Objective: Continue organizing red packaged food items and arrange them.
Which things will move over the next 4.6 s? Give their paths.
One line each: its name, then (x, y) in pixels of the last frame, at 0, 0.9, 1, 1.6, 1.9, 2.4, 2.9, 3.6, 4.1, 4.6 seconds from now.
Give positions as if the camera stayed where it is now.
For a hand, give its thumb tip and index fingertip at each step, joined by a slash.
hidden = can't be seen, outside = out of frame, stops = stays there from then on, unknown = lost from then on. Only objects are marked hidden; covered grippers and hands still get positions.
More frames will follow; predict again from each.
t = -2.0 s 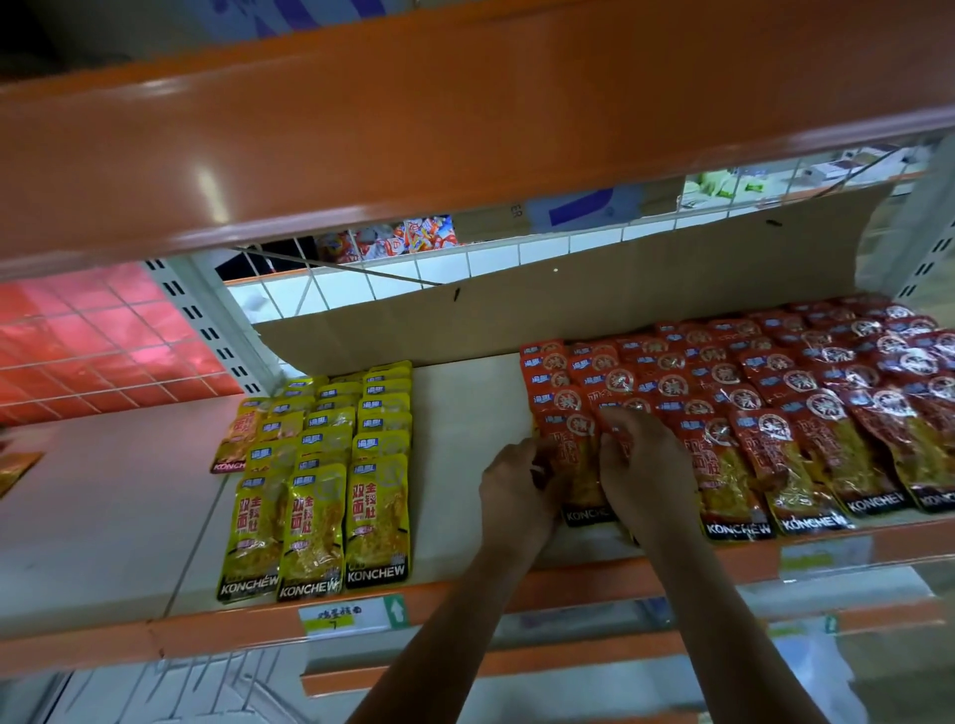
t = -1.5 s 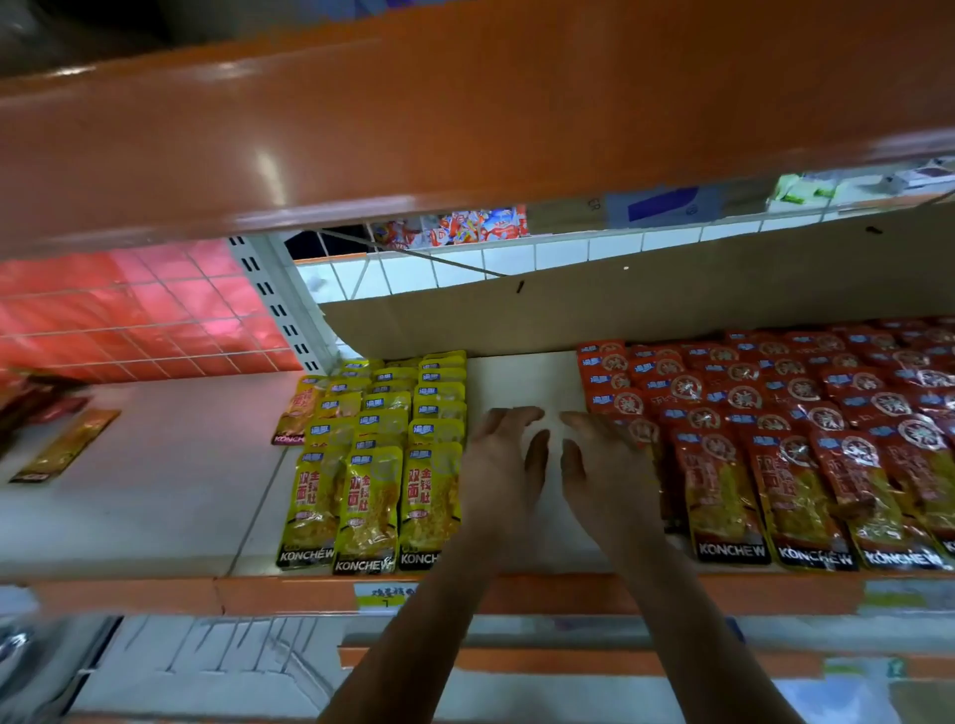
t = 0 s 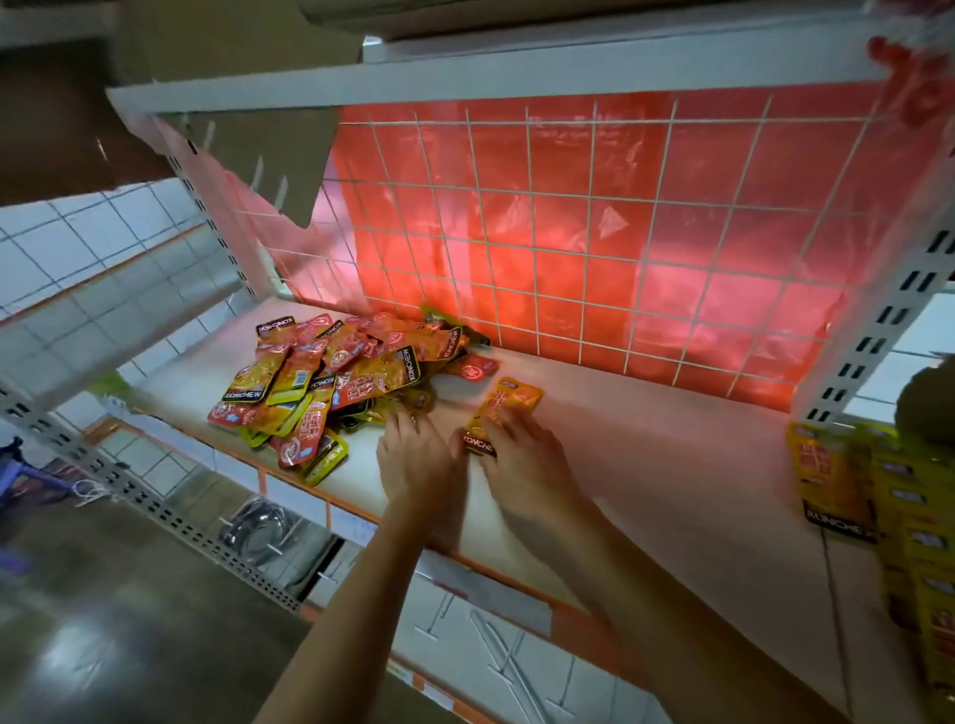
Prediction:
orange-yellow snack packet: hidden (501, 431) (519, 444) (585, 491) (651, 504) (822, 502) (827, 505) (826, 500) hidden hidden
orange-yellow snack packet: (503, 411) (552, 447) (578, 449) (657, 469) (738, 475) outside outside (938, 509) (855, 514) (827, 526)
left hand: (455, 422)/(414, 406) (525, 449)/(515, 434) (548, 467)/(531, 435) (590, 489)/(571, 447) (662, 492)/(616, 478) (799, 466)/(800, 488) (804, 462)/(786, 467) (804, 459)/(783, 466) (834, 482)/(833, 455) (809, 483)/(783, 462)
right hand: (482, 454)/(480, 415) (583, 469)/(576, 455) (592, 477)/(598, 449) (662, 509)/(701, 445) (749, 499)/(770, 481) outside outside outside (926, 516)/(954, 479) (928, 528)/(932, 490)

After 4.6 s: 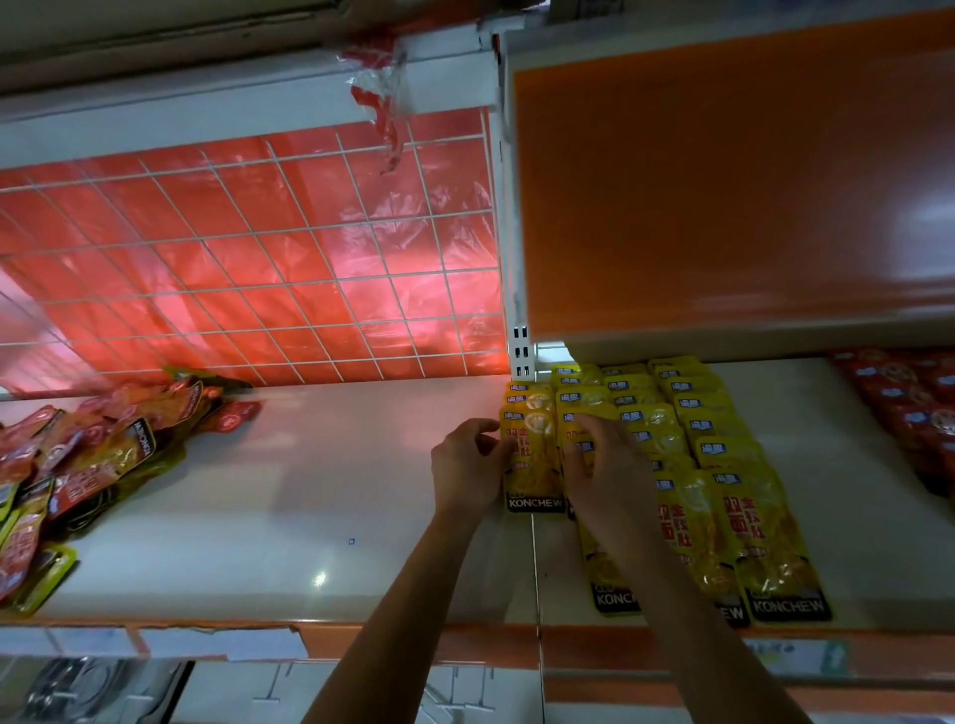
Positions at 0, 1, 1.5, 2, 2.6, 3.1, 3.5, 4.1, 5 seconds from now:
red snack packet: (101, 466) (101, 466) (101, 466) (135, 454) (245, 419) (498, 425) (703, 436) (836, 432) outside
red snack packet: (164, 406) (164, 406) (164, 406) (165, 412) (310, 408) (553, 445) (788, 500) outside outside
left hand: (509, 431)/(496, 419) (433, 438)/(424, 422) (192, 465)/(181, 435) (127, 480)/(123, 441) (250, 442)/(276, 419) (489, 451)/(508, 447) (714, 466)/(700, 429) (845, 458)/(842, 427) outside
right hand: (570, 441)/(574, 410) (446, 469)/(443, 433) (214, 454)/(220, 425) (181, 406)/(207, 399) (322, 427)/(321, 394) (545, 476)/(546, 423) (788, 492)/(785, 472) outside outside

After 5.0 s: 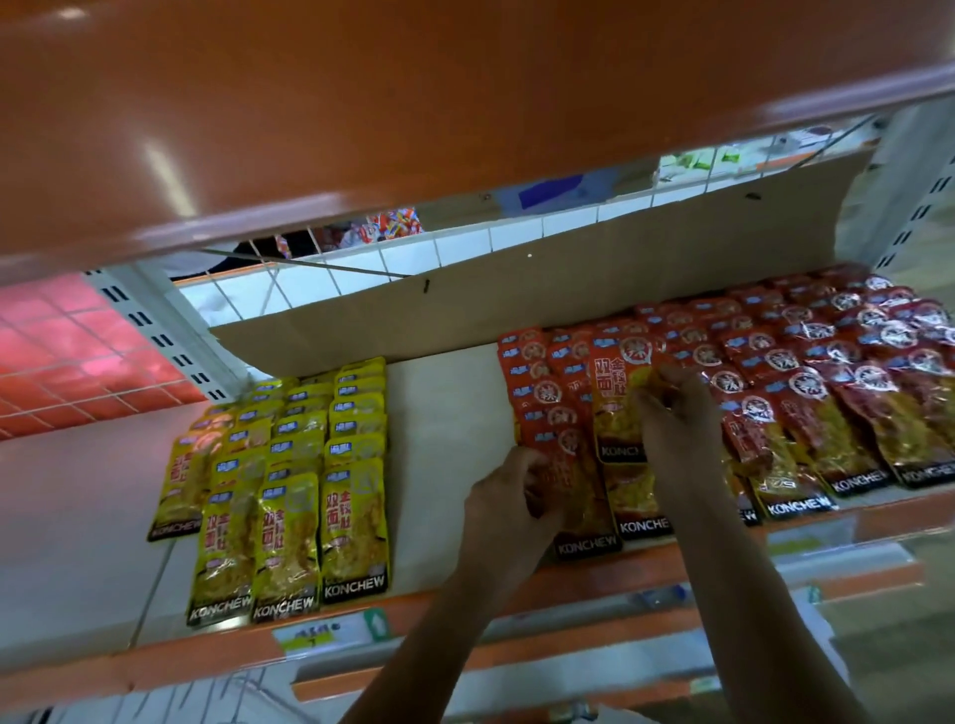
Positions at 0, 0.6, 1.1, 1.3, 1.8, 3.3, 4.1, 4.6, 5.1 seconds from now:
red snack packet: (622, 397) (592, 397) (500, 390) (468, 382) (479, 365) hidden hidden hidden hidden
left hand: (571, 493)/(547, 456) (570, 473)/(541, 452) (505, 401)/(486, 370) (473, 393)/(467, 369) (498, 384)/(485, 361) outside outside outside outside
right hand: (638, 389)/(648, 362) (607, 385)/(618, 356) (551, 394)/(552, 355) (552, 395)/(554, 352) (534, 403)/(532, 366) (9, 555)/(19, 502) outside outside outside

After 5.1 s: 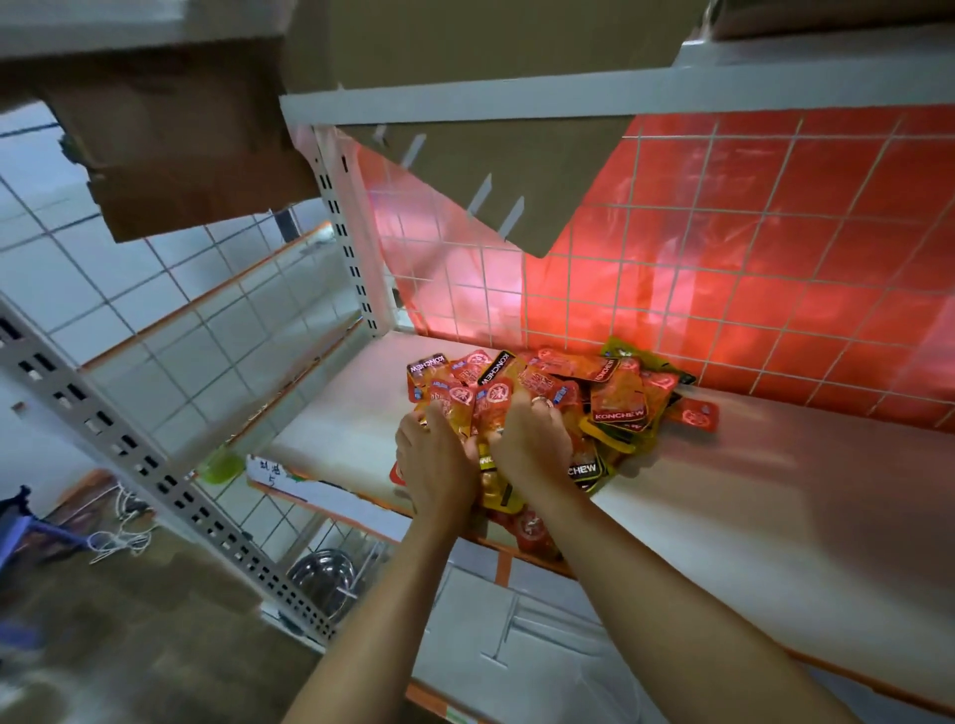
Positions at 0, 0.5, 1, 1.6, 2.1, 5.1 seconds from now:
red snack packet: (449, 406) (529, 388) (817, 461) outside outside outside
red snack packet: (494, 406) (581, 402) (918, 510) outside hidden outside
left hand: (472, 437)/(434, 406) (542, 400)/(513, 376) (802, 474)/(797, 455) outside outside outside
right hand: (491, 427)/(514, 400) (568, 425)/(579, 402) (895, 531)/(950, 492) outside unknown

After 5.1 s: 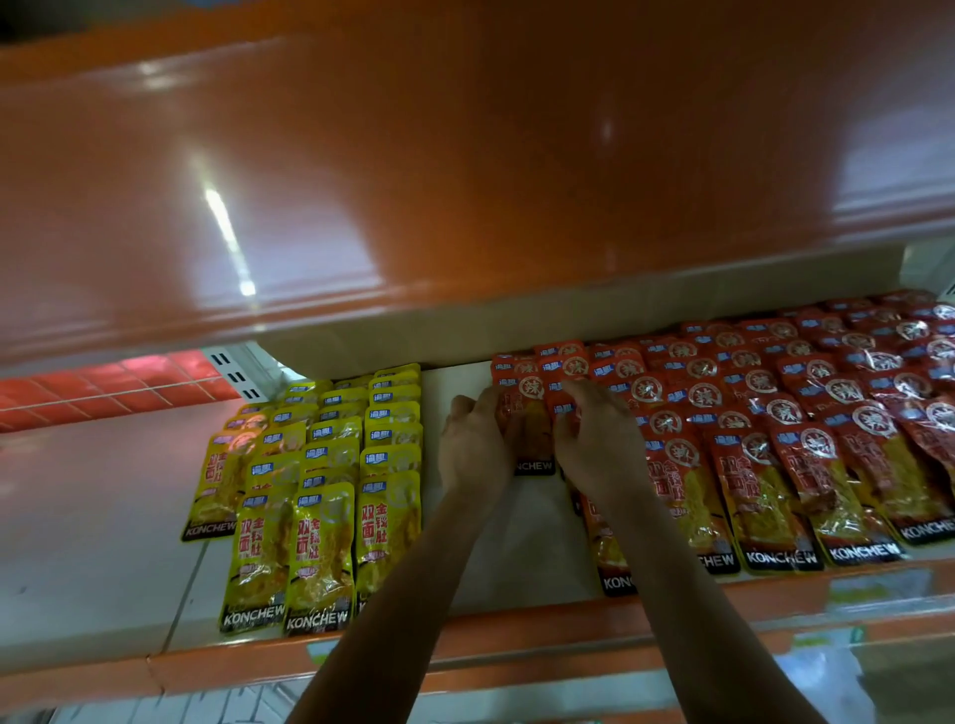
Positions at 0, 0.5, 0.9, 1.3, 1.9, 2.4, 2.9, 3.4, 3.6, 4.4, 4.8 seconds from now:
red snack packet: hidden hidden hidden outside outside outside outside outside outside (288, 617) (434, 521)
red snack packet: hidden hidden hidden outside outside outside outside outside outside outside (480, 596)
left hand: (520, 409)/(497, 384) (438, 468)/(422, 436) (157, 592)/(142, 558) outside outside outside outside outside outside (280, 610)/(284, 584) (425, 481)/(433, 495)

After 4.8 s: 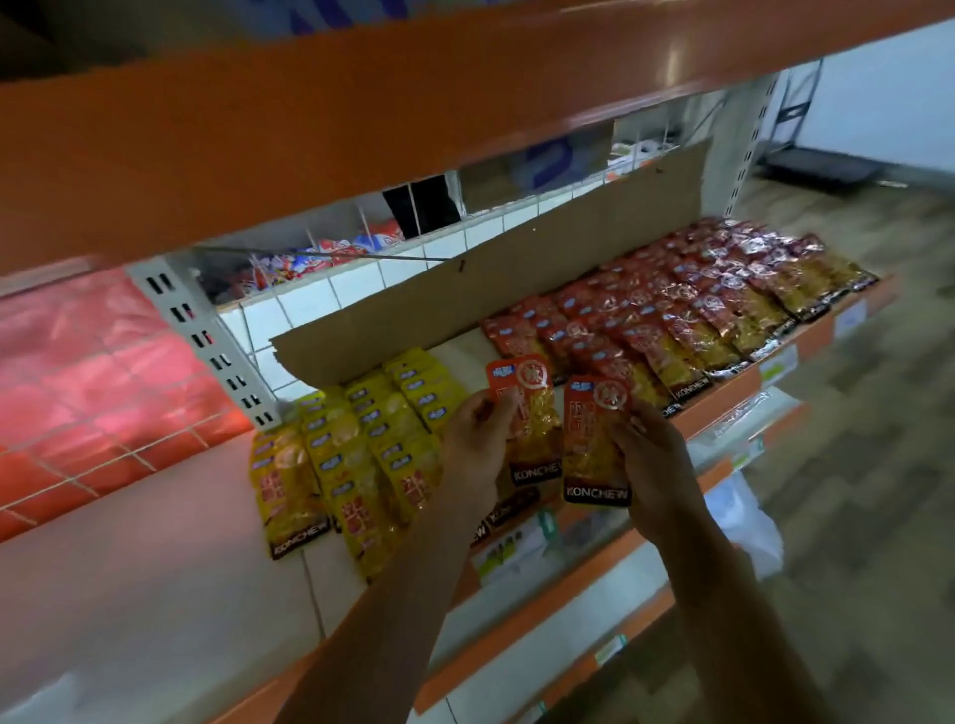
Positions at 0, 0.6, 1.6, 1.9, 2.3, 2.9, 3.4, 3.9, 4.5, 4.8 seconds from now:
red snack packet: (527, 419) (536, 373) (548, 366) hidden hidden hidden hidden hidden hidden hidden
red snack packet: (595, 439) (626, 335) (592, 325) (567, 344) (568, 373) (575, 372) (573, 364) hidden hidden hidden
left hand: (515, 387)/(521, 398) (517, 350)/(506, 352) (529, 327)/(517, 329) (544, 341)/(535, 331) (542, 366)/(527, 357) (552, 365)/(523, 366) (492, 397)/(471, 376) (206, 654)/(150, 632) outside outside
right hand: (608, 416)/(596, 399) (626, 315)/(620, 322) (586, 317)/(576, 320) (575, 326)/(560, 313) (582, 332)/(567, 315) (575, 332)/(560, 319) (512, 383)/(492, 365) (254, 656)/(228, 622) outside outside

